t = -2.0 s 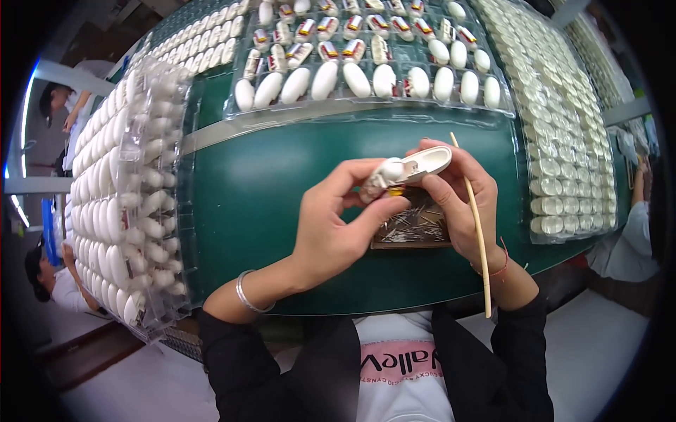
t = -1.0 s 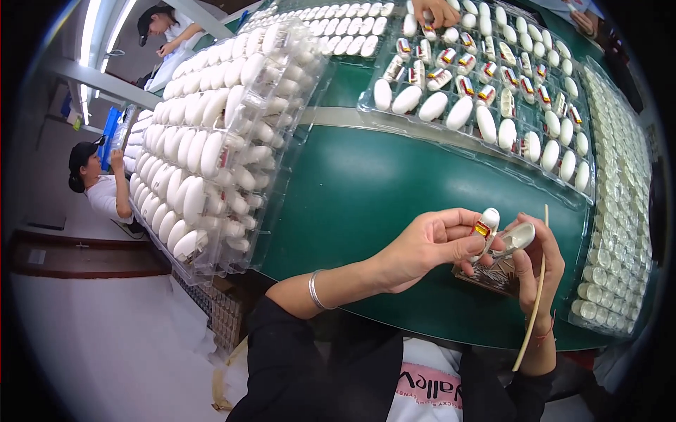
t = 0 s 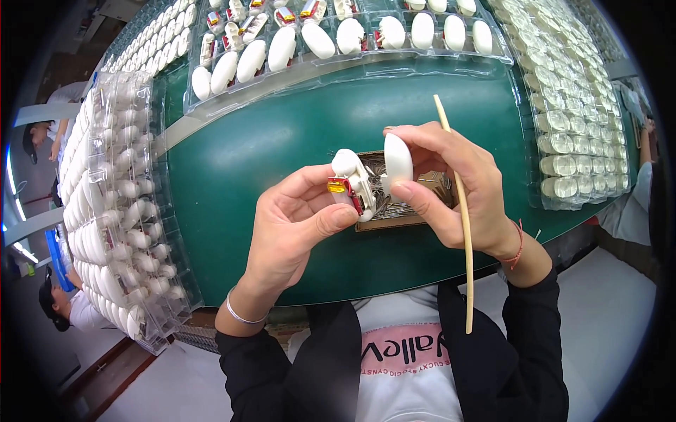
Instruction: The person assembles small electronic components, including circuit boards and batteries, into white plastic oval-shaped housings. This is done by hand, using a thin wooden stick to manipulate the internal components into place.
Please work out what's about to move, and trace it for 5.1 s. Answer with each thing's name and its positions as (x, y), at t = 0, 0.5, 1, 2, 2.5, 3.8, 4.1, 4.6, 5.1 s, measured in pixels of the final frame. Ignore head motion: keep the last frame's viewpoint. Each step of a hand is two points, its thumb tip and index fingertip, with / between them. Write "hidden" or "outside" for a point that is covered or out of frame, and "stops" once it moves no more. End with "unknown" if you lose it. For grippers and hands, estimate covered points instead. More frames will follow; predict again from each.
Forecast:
white inner case with battery and circuit board: (351, 186) (353, 196) (357, 205) (363, 207) (363, 207) (321, 180) (323, 180) (344, 193) (355, 206)
white oval plastic lid: (397, 165) (391, 179) (382, 184) (377, 187) (379, 187) (326, 158) (327, 160) (347, 171) (360, 183)
thin wooden stick: (465, 213) (470, 221) (459, 223) (456, 224) (463, 225) (434, 223) (459, 228) (443, 230) (459, 222)
small metal hinge pin: hidden hidden hidden hidden hidden hidden hidden (376, 206) (392, 189)
left hand: (350, 212)/(352, 165) (351, 231)/(355, 176) (362, 238)/(352, 189) (363, 235)/(359, 198) (367, 227)/(353, 197) (341, 199)/(317, 151) (345, 199)/(319, 154) (364, 207)/(338, 166) (374, 225)/(346, 172)
right hand: (398, 188)/(394, 136) (393, 202)/(387, 154) (397, 203)/(377, 160) (395, 206)/(371, 172) (395, 211)/(369, 175) (397, 196)/(393, 185) (396, 201)/(395, 199) (389, 211)/(396, 203) (391, 209)/(404, 196)

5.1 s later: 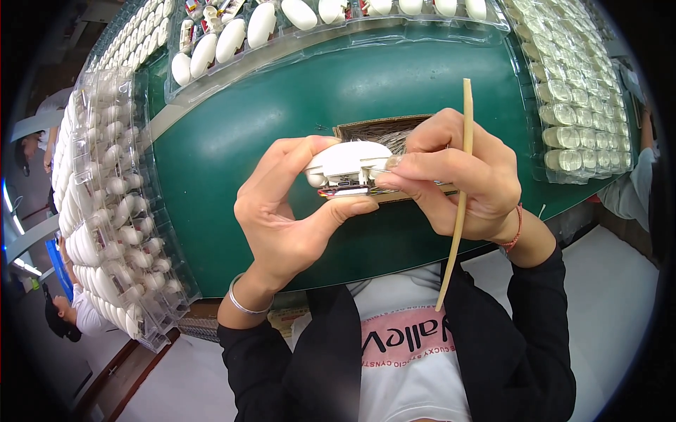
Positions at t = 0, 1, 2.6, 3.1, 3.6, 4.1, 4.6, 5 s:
white oval plastic lid: (350, 156) (338, 148) (336, 153) (336, 153) (338, 156) (347, 155) (345, 159) (343, 158)
thin wooden stick: (463, 195) (448, 193) (456, 127) (449, 135) (462, 141) (456, 154) (440, 130) (434, 132)
small metal hinge pin: (384, 159) (363, 151) (368, 153) (370, 154) (371, 158) hidden hidden hidden
right hand: (385, 182)/(399, 167) (381, 170)/(384, 148) (439, 114)/(415, 132) (439, 131)/(423, 136) (436, 151)/(428, 145) (408, 167)/(410, 154) (429, 130)/(427, 134) (428, 132)/(423, 133)

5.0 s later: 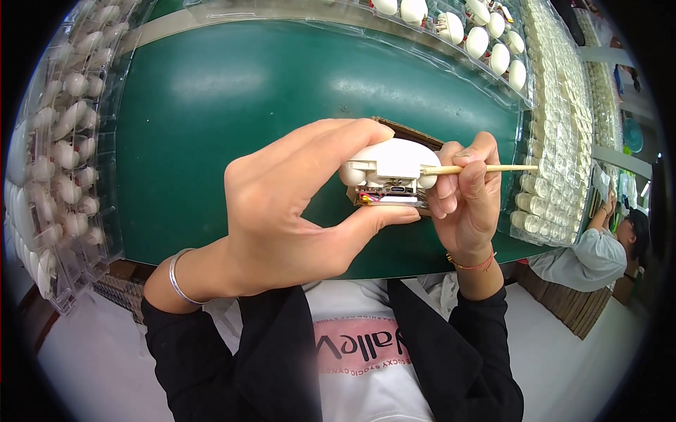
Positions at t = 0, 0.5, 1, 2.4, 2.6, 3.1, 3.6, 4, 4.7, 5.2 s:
white inner case with battery and circuit board: (388, 189) (385, 196) (389, 188) (409, 174) (418, 176) (426, 176) (458, 165) hidden hidden hidden
white oval plastic lid: (394, 154) (398, 163) (394, 158) (382, 149) (395, 150) (406, 149) (437, 136) outside outside outside
thin wooden stick: (481, 169) (485, 184) (507, 174) (483, 237) (488, 239) (494, 239) (512, 235) (525, 208) (517, 207) (495, 207)
white inner case with battery and circuit board: hidden hidden hidden hidden hidden outside outside outside outside (426, 145)
left hand: (395, 207)/(388, 135) (384, 202)/(385, 142) (393, 215)/(392, 130) (386, 190)/(386, 126) (384, 182)/(385, 116) (381, 176)/(384, 103) (427, 171)/(452, 108) outside outside (432, 186)/(439, 129)
right hand: (477, 167)/(467, 164) (462, 181)/(471, 179) (507, 167)/(493, 169) (400, 197)/(409, 165) (406, 197)/(417, 170) (415, 194)/(430, 164) (447, 178)/(453, 140) (515, 137)/(506, 100) (501, 137)/(487, 105) (446, 170)/(460, 142)

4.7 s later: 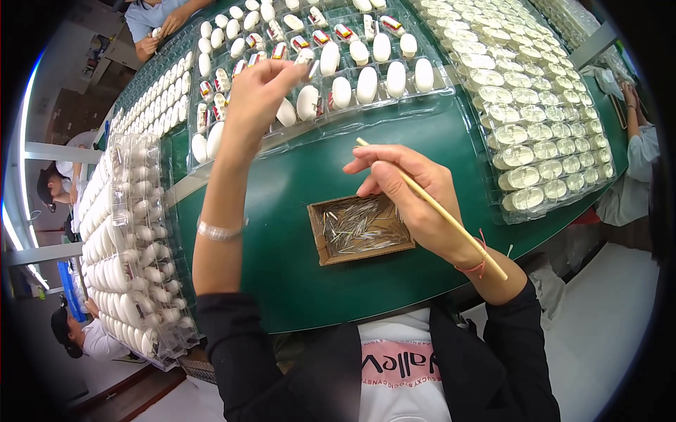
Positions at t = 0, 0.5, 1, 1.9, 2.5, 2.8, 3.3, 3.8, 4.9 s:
thin wooden stick: (437, 207) (405, 222) (557, 254) (611, 191) (481, 235) (402, 221) (381, 233) (400, 231) (399, 236)
white inner case with battery and circuit board: (306, 68) (320, 213) (296, 223) (320, 232) (321, 233) (303, 224) (307, 225) (306, 219) (314, 230)
white oval plastic lid: hidden hidden hidden hidden (408, 255) (331, 204) (340, 203) (340, 211) (339, 215)
left hand: (300, 73)/(300, 79) (321, 239)/(315, 202) (291, 244)/(295, 194) (323, 251)/(320, 201) (314, 252)/(325, 209) (314, 250)/(304, 206) (302, 241)/(309, 203) (299, 236)/(312, 198) (306, 252)/(315, 204)
right hand: (373, 169)/(357, 152) (346, 220)/(344, 196) (535, 162)/(517, 150) (605, 185)/(609, 176) (433, 280)/(436, 243) (339, 215)/(334, 193) (342, 220)/(319, 176) (345, 223)/(323, 175) (348, 230)/(324, 189)

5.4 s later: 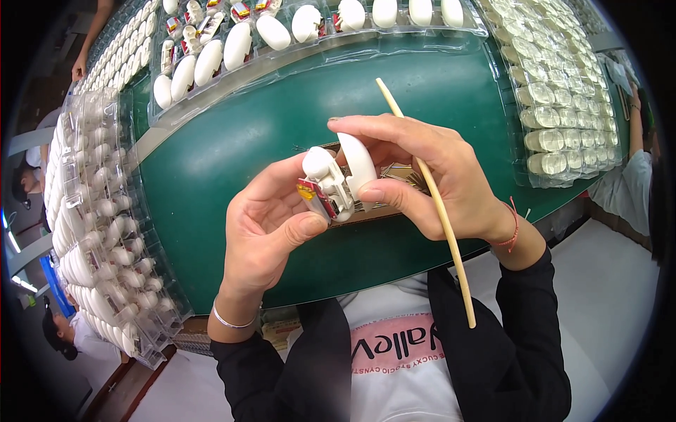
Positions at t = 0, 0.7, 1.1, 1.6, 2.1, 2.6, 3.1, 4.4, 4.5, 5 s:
thin wooden stick: (438, 202) (434, 202) (440, 206) (462, 202) (406, 195) (423, 201) (406, 221) (433, 205) (432, 205) (424, 213)
white inner case with battery and circuit board: (324, 187) (330, 190) (332, 203) (338, 217) (308, 176) (299, 174) (318, 179) (320, 201) (320, 201) (312, 199)
white oval plastic lid: (358, 164) (349, 169) (343, 182) (341, 193) (312, 158) (300, 155) (316, 156) (320, 175) (320, 175) (312, 171)
left hand: (323, 224)/(318, 151) (333, 225)/(321, 167) (336, 219)/(310, 149) (347, 228)/(328, 178) (319, 197)/(300, 148) (308, 192)/(288, 146) (332, 194)/(297, 149) (342, 219)/(305, 166) (343, 220)/(304, 166) (335, 214)/(293, 166)
right hand: (367, 189)/(343, 128) (371, 183)/(336, 146) (367, 195)/(328, 162) (364, 198)/(355, 181) (390, 174)/(385, 158) (371, 176)/(367, 171) (362, 199)/(363, 190) (366, 183)/(368, 168) (367, 181)/(367, 166) (366, 180)/(358, 156)

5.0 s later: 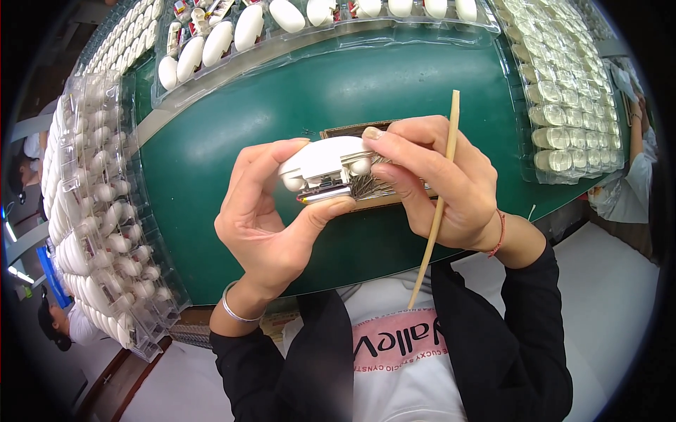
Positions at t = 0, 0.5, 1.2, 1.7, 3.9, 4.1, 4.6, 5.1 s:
thin wooden stick: (441, 200) (435, 205) (456, 229) (448, 128) (437, 130) (430, 134) (429, 138) (442, 155)
white inner case with battery and circuit board: (324, 183) (320, 179) (324, 173) (325, 186) (342, 201) (345, 203) (347, 203) (344, 216)
white oval plastic lid: (325, 153) (320, 150) (324, 147) (323, 156) (337, 171) (338, 172) (340, 172) (341, 186)
small metal hinge pin: (356, 154) (349, 150) (355, 146) (354, 157) (372, 167) hidden hidden hidden
left hand: (348, 199)/(306, 147) (342, 196)/(301, 145) (342, 190)/(304, 140) (346, 205)/(294, 149) (370, 216)/(309, 165) (371, 219)/(311, 165) (367, 224)/(306, 170) (374, 232)/(313, 179)
right hand: (381, 164)/(377, 138) (378, 173)/(371, 148) (388, 187)/(378, 125) (433, 119)/(414, 138) (425, 141)/(406, 143) (420, 145)/(410, 141) (416, 157)/(410, 144) (403, 185)/(413, 167)

